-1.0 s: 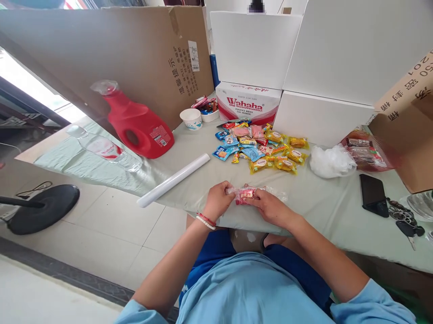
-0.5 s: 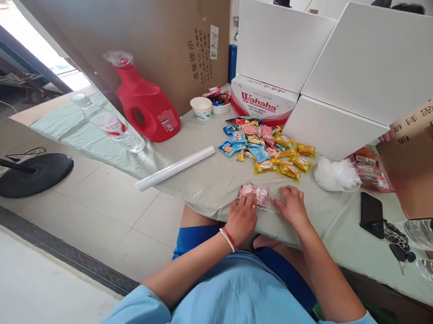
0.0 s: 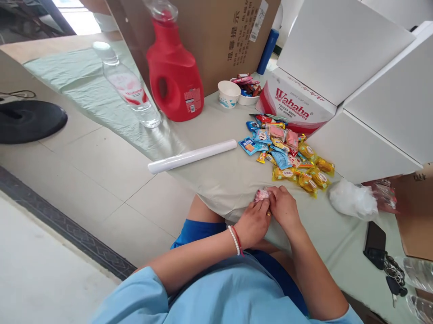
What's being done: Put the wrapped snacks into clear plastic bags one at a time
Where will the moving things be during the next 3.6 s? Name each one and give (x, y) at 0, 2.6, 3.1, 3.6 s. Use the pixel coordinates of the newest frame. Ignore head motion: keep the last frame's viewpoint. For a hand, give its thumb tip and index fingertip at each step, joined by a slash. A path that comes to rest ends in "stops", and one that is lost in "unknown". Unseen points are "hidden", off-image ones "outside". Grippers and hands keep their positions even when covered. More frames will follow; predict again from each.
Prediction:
white paper cup with blue print: (229, 94) (229, 94) (238, 95) (273, 202)
left hand: (267, 217)/(270, 209) (240, 125)/(242, 127) (239, 108)/(239, 110) (259, 217)/(260, 222)

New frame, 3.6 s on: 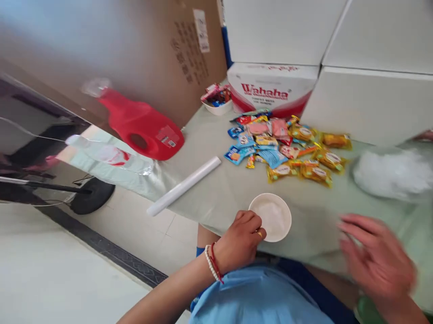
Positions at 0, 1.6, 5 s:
white paper cup with blue print: (271, 217) (322, 310) outside
white square plastic bowl: (218, 105) (218, 105) (292, 113)
left hand: (257, 240)/(259, 246) (304, 309)/(309, 315) (257, 118)/(254, 123)
right hand: (339, 242)/(331, 228) (367, 168)/(370, 156) unknown

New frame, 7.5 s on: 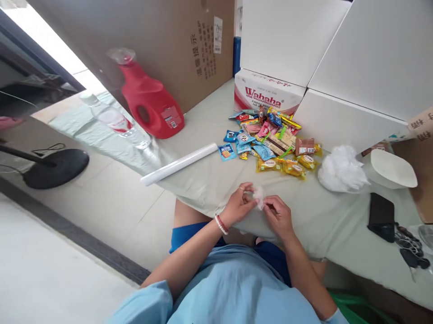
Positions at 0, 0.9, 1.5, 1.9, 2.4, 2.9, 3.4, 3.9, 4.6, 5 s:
clear plastic bag: (257, 195) (264, 192) (267, 193) (269, 198) (265, 201) (271, 199) (279, 184) (271, 194) (254, 193) (274, 192)
left hand: (257, 197)/(252, 189) (254, 199)/(250, 192) (255, 198)/(252, 197) (257, 211)/(251, 210) (232, 185)/(227, 189) (238, 187)/(231, 190) (251, 179)/(242, 178) (256, 183)/(256, 189) (229, 179)/(225, 184) (253, 199)/(259, 203)
right hand: (264, 204)/(263, 206) (275, 196)/(280, 186) (287, 203)/(288, 201) (262, 208)/(265, 211) (295, 214)/(296, 219) (317, 209)/(310, 209) (296, 215)/(294, 215) (279, 207)/(276, 199) (272, 222)/(269, 209) (276, 228)/(272, 214)

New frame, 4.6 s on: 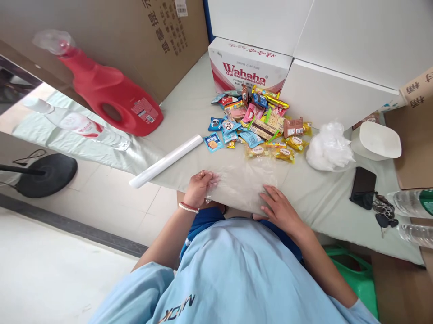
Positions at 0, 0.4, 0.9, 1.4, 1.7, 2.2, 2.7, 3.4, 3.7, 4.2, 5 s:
clear plastic bag: (244, 182) (260, 180) (262, 185) (261, 182) (258, 181) (261, 184) (268, 184) (255, 181) (251, 183) (252, 179) (253, 175)
green-edged wafer snack packet: (263, 130) (263, 130) (263, 130) (263, 130) (263, 130) (263, 130) (263, 130) (263, 130) (263, 130) (262, 128) (267, 142)
left hand: (217, 172)/(214, 176) (239, 191)/(245, 194) (236, 180)/(231, 188) (231, 201)/(229, 203) (225, 183)/(222, 188) (242, 158)/(239, 163) (244, 179)/(249, 178) (237, 181)/(239, 167) stops
right hand: (262, 206)/(259, 194) (266, 210)/(262, 198) (276, 223)/(270, 209) (266, 188)/(256, 187) (238, 202)/(229, 201) (234, 215)/(226, 211) (232, 214)/(225, 213) (263, 207)/(258, 194) (280, 177)/(274, 172) (265, 138)/(266, 124) (279, 132)/(276, 121)

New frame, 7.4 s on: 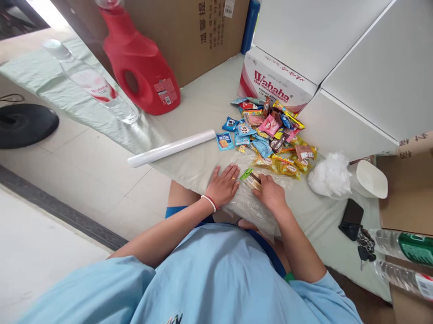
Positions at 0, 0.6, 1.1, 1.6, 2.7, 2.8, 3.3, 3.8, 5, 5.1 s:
clear plastic bag: (256, 198) (256, 198) (254, 190) (256, 182) (252, 184) (253, 186) (262, 189) (260, 187) (246, 177) (246, 178)
green-edged wafer snack packet: (252, 180) (253, 184) (256, 186) (256, 186) (248, 184) (249, 185) (258, 188) (257, 187) (246, 178) (245, 178)
left hand: (239, 182)/(242, 169) (230, 183)/(237, 173) (221, 195)/(224, 194) (229, 153)/(228, 153) (234, 155)/(233, 157) (240, 164)/(235, 164) (259, 195)/(260, 191) (253, 201)/(260, 190) (233, 177)/(239, 173) (237, 176)/(241, 174)
right hand: (256, 190)/(260, 178) (255, 193)/(257, 177) (275, 210)/(272, 211) (283, 184)/(282, 182) (254, 196)/(245, 190) (255, 196)/(245, 190) (276, 193)/(267, 190) (273, 190)/(271, 191) (245, 184)/(249, 180) (243, 185)/(249, 180)

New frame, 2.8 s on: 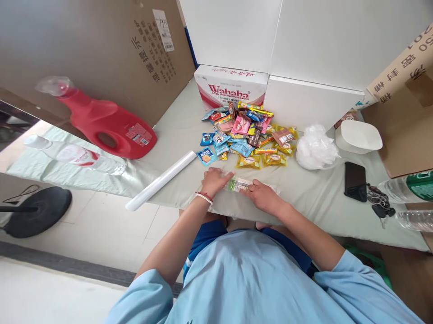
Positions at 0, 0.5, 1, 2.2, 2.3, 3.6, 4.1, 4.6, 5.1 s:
clear plastic bag: (244, 186) (250, 186) (249, 185) (234, 181) (234, 182) (255, 189) (306, 158) (345, 134) hidden
green-edged wafer snack packet: (242, 186) (249, 186) (248, 186) (236, 181) (236, 182) (256, 190) (304, 160) (345, 134) hidden
left hand: (226, 171)/(222, 172) (251, 192)/(253, 188) (249, 200)/(253, 187) (222, 186)/(228, 180) (227, 183)/(230, 179) (257, 185)/(257, 182) (226, 191)/(227, 188) stops
right hand: (249, 195)/(239, 192) (265, 185)/(257, 185) (262, 183)/(261, 185) (237, 187)/(240, 182) (235, 189)/(239, 183) (258, 189)/(259, 181) unknown

